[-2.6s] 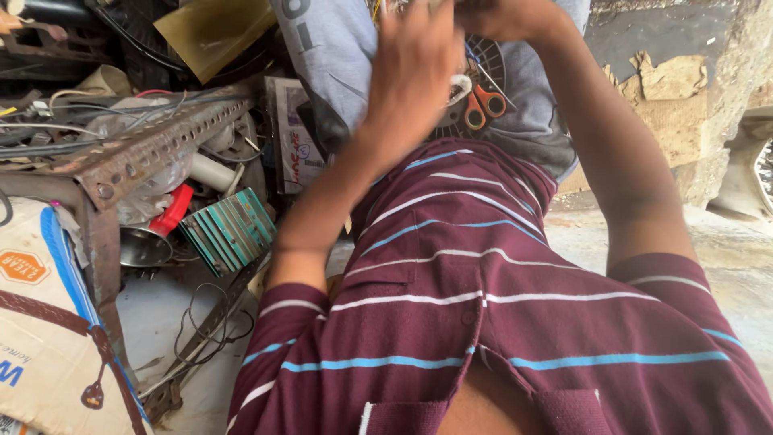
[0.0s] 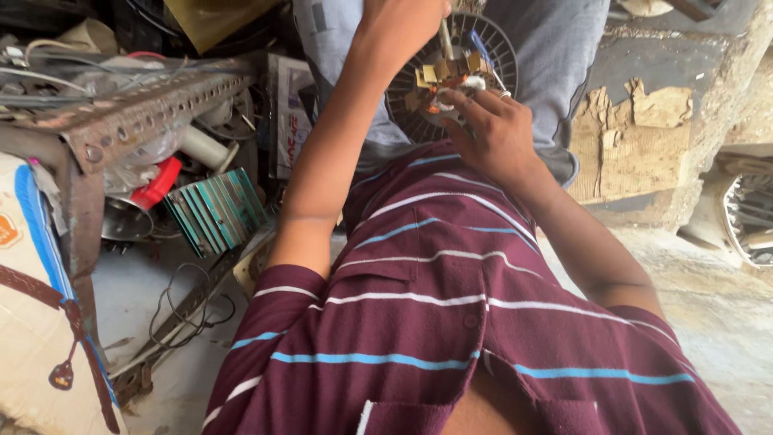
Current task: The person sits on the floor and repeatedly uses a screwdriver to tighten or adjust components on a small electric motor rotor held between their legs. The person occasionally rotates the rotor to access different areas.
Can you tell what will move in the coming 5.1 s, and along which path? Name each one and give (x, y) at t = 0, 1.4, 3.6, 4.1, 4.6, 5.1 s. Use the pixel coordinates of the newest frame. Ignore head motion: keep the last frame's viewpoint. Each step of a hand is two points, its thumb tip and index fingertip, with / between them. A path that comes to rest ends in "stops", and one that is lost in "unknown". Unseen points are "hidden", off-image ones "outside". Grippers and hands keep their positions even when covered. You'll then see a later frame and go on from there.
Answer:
small motor rotor with copper windings and metal shaft: (452, 75) (466, 88) (451, 77) (451, 80) (456, 89) (453, 77)
right hand: (447, 119)/(449, 92) (464, 39)/(455, 34) (477, 39)/(472, 37) (450, 132)/(450, 100) (464, 36)/(456, 28) (454, 127)/(447, 106)

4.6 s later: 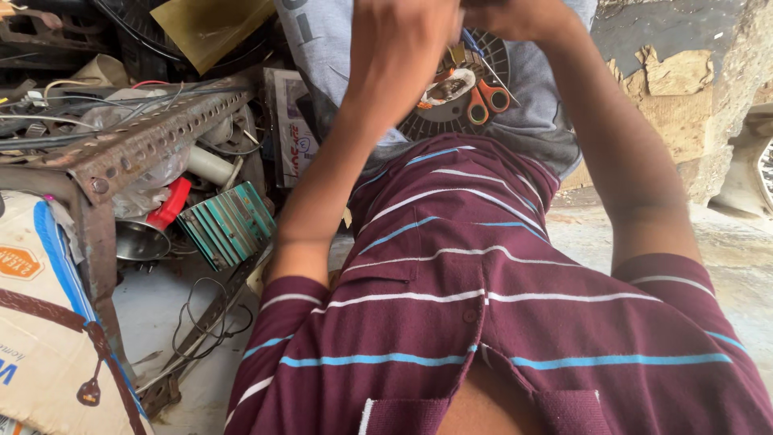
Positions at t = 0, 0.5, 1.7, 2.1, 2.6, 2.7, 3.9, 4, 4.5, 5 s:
small motor rotor with copper windings and metal shaft: (449, 80) (444, 69) (439, 74) (450, 69) (450, 69) (450, 69) (450, 69) (449, 58) (441, 68) (451, 64)
left hand: (448, 60)/(439, 69) (425, 109)/(417, 106) (411, 43)/(402, 52) (478, 13)/(470, 18) (459, 48)/(452, 40) (462, 77)/(457, 69) (454, 20)/(450, 20) (458, 112)/(454, 109) (424, 29)/(412, 27) (454, 108)/(448, 111)
right hand: (455, 24)/(446, 18) (452, 119)/(442, 98) (452, 126)/(448, 97) (464, 25)/(468, 15) (442, 30)/(440, 24) (448, 36)/(446, 28) (459, 22)/(453, 8) (473, 45)/(463, 36) (457, 113)/(459, 97) (475, 41)/(470, 31)

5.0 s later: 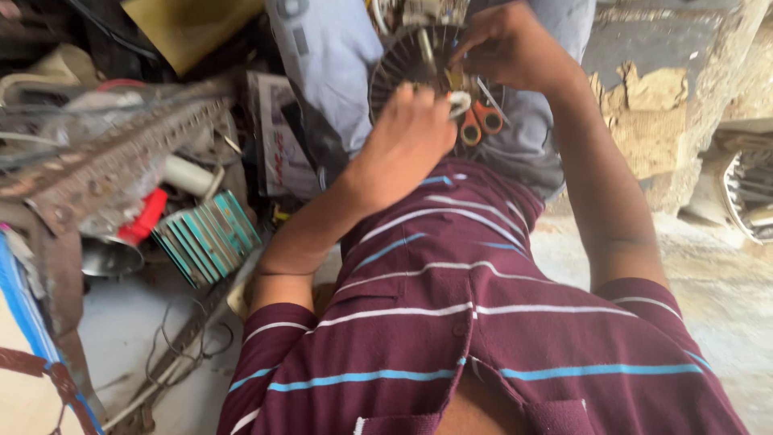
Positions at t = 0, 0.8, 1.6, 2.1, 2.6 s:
small motor rotor with copper windings and metal shaft: (442, 85) (439, 95) (439, 95) (438, 88) (437, 104)
left hand: (443, 127)/(438, 129) (450, 31)/(444, 32) unknown
right hand: (466, 58)/(460, 48) (439, 38)/(440, 24) (441, 32)/(454, 12) (455, 118)/(443, 105) (453, 53)/(458, 33)

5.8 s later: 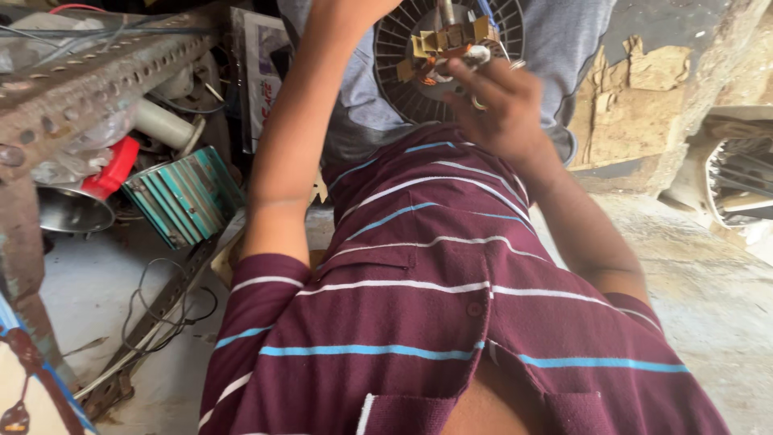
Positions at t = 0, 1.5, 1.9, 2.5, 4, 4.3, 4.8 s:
right hand: (462, 86)/(470, 66) (485, 15)/(481, 17) (456, 97)/(455, 74) unknown

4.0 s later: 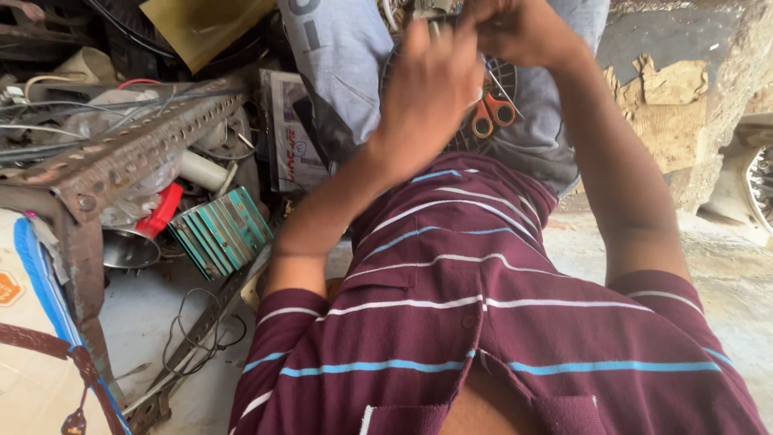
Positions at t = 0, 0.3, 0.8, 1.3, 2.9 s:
left hand: (462, 72)/(459, 67) (433, 141)/(427, 147) unknown
right hand: (469, 43)/(465, 39) (462, 112)/(454, 103) (453, 36)/(466, 29) (452, 32)/(447, 18) (446, 36)/(444, 24)

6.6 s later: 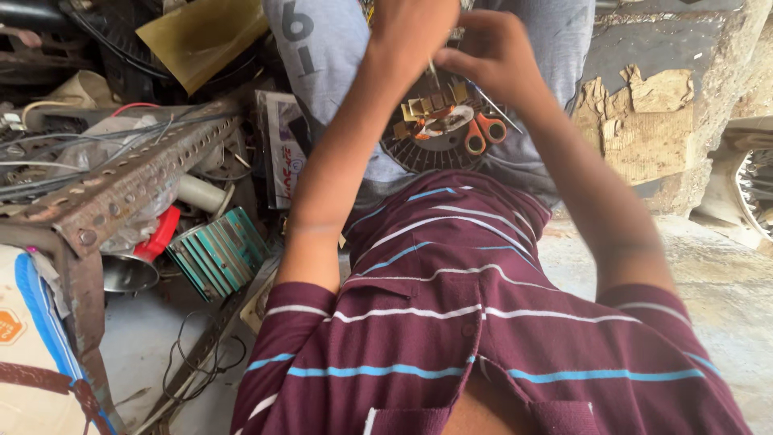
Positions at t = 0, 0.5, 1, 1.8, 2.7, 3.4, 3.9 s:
right hand: (447, 59)/(455, 38) (460, 139)/(447, 126) (449, 66)/(457, 59) (446, 53)/(456, 30) (445, 54)/(442, 33) (442, 62)/(437, 56) (451, 145)/(440, 124)

